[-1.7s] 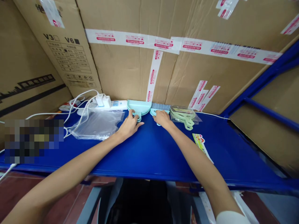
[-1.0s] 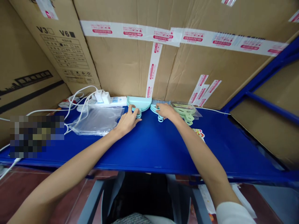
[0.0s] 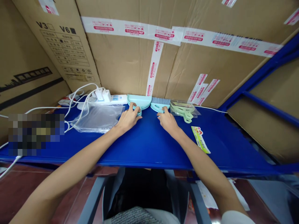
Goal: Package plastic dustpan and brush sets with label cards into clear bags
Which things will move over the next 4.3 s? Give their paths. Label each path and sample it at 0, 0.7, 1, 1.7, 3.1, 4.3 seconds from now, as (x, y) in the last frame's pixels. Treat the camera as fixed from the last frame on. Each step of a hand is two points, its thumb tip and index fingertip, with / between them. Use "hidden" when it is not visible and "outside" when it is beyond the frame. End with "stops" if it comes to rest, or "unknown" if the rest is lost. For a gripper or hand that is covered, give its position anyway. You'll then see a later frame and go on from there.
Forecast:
green plastic dustpan: (182, 110) (181, 109) (187, 110) (201, 104) (160, 113) (158, 115)
green brushes with gray bristles: (183, 108) (182, 107) (189, 108) (203, 101) (164, 108) (160, 110)
clear plastic bag: (185, 110) (180, 109) (186, 110) (198, 104) (157, 111) (155, 113)
yellow-green label cards: hidden hidden hidden hidden (148, 106) (146, 112)
left hand: (141, 116)/(139, 112) (141, 110)/(137, 105) (141, 111)/(138, 107) (160, 120)/(162, 122) (148, 114)/(144, 107) (146, 109)/(145, 112)
right hand: (159, 117)/(158, 117) (184, 118)/(188, 112) (200, 109)/(203, 106) (214, 104)/(218, 101) (182, 105)/(186, 106) (178, 108)/(183, 109)

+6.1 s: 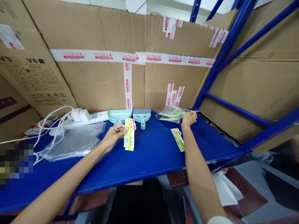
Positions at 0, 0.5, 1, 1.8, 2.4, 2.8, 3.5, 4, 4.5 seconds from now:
green plastic dustpan: (170, 115) (171, 117) (171, 117) (163, 117) stops
green brushes with gray bristles: (172, 113) (173, 116) (173, 115) (164, 116) stops
clear plastic bag: (168, 115) (169, 117) (169, 117) (162, 118) stops
yellow-green label cards: (129, 134) (128, 136) (129, 136) (130, 135) (136, 130) (175, 135) (153, 145) (143, 140) (144, 139)
yellow-green label cards: (178, 139) (178, 139) (178, 139) (178, 139) (178, 139) (179, 141) (152, 147) (142, 140) (143, 139)
left hand: (130, 129)/(129, 131) (131, 129)/(131, 130) (131, 130)/(131, 130) (131, 128)/(130, 131) (134, 131)/(134, 132) (137, 133)/(137, 135) (141, 144)/(142, 132) (137, 137)/(138, 135) (136, 138)/(137, 134)
right hand: (187, 112)/(188, 112) (183, 116)/(186, 115) (183, 113)/(185, 114) (177, 110)/(175, 107) (136, 142)/(137, 138) (175, 142)/(178, 139) (160, 156)/(151, 139) (155, 142)/(150, 136) (156, 140)/(149, 135)

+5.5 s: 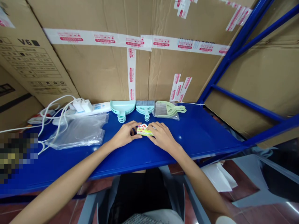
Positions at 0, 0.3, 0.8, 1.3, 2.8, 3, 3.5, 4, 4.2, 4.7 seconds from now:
green plastic dustpan: (167, 110) (167, 110) (167, 110) (167, 110) (167, 110) (167, 110) (167, 110) (171, 105) (172, 104) (178, 104)
green brushes with gray bristles: (169, 110) (169, 110) (169, 110) (169, 110) (169, 110) (169, 110) (169, 110) (172, 103) (172, 102) (178, 101)
clear plastic bag: (166, 111) (166, 111) (166, 111) (166, 111) (166, 111) (166, 111) (165, 110) (171, 106) (172, 103) (178, 99)
yellow-green label cards: (145, 130) (145, 131) (146, 133) (147, 135) (172, 134) (176, 136) stops
yellow-green label cards: (145, 131) (145, 132) (146, 134) (146, 136) (172, 134) (175, 137) hidden hidden hidden hidden
left hand: (143, 136)/(144, 125) (143, 137)/(144, 125) (141, 131)/(142, 126) (141, 132)/(141, 128) (139, 129)/(139, 125) (139, 129)/(139, 125) (138, 129)/(139, 125) (139, 129)/(139, 125) (139, 129)/(139, 125) (141, 129)/(141, 126)
right hand: (148, 135)/(147, 130) (149, 135)/(146, 131) (148, 137)/(146, 132) (150, 140)/(148, 136) (169, 134)/(173, 132) (172, 126)/(178, 123) (172, 112)/(174, 113) (180, 101)/(182, 102) (181, 95)/(182, 97) (185, 90)/(183, 93)

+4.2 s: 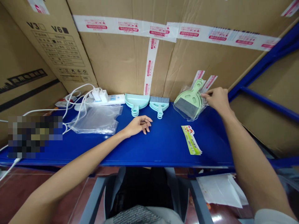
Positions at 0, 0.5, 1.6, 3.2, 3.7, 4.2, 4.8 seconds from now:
green plastic dustpan: (189, 105) (198, 104) (204, 108) (150, 142) stops
green brushes with gray bristles: (190, 101) (197, 102) (200, 105) (149, 138) stops
clear plastic bag: (190, 103) (197, 99) (239, 72) (99, 115) (96, 119) (101, 118) (98, 122)
left hand: (152, 126)/(152, 122) (154, 126)/(154, 123) (196, 110)/(194, 102) (84, 108)/(89, 104) (89, 112)/(86, 101) (99, 127)/(103, 119) (107, 117)/(107, 109)
right hand: (202, 95)/(203, 98) (208, 90)/(205, 93) (279, 61)/(266, 66) (123, 111)/(121, 111) (114, 125)/(112, 120) (100, 122)/(106, 112) (170, 125)/(167, 126)

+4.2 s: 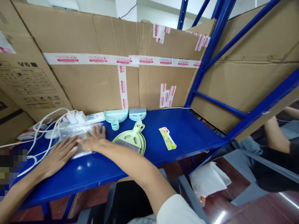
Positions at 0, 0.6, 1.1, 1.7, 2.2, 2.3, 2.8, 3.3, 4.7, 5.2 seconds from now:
green plastic dustpan: (130, 142) (130, 142) (132, 148) (128, 137) (121, 149) (122, 155) (114, 171) (124, 192) (137, 143) (141, 149)
green brushes with gray bristles: (130, 141) (130, 141) (132, 143) (128, 132) (127, 144) (129, 150) (141, 140) (141, 146) hidden hidden
left hand: (78, 148)/(82, 140) (86, 135)/(85, 128) (128, 133)/(127, 134) (121, 126)/(120, 129) (124, 137)/(127, 133) (124, 142)/(128, 137) (115, 146)/(120, 147) (121, 176)/(127, 170) (118, 142)/(125, 133) (122, 136)/(135, 131)
right hand: (79, 143)/(85, 132) (146, 129)/(144, 130) (153, 136)/(147, 136) (127, 137)/(125, 132) (131, 140)/(131, 143) (132, 144)/(132, 148) (144, 136)/(143, 140) (128, 144)/(132, 142) unknown

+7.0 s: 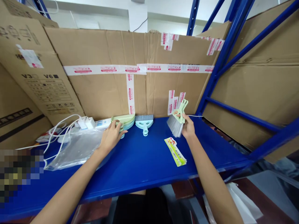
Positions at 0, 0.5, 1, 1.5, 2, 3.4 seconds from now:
green brushes with gray bristles: (178, 119) (175, 120) (174, 121) (155, 125) (141, 133) (144, 130)
left hand: (125, 129)/(121, 127) (124, 129)/(121, 130) (125, 133)/(120, 129) (141, 139)/(136, 123) (136, 134)/(134, 128) (133, 132)/(129, 130)
right hand: (182, 114)/(179, 117) (178, 116)/(176, 118) (177, 117)/(176, 119) (166, 130)/(162, 132) (153, 135)/(148, 131) (156, 126)/(158, 125)

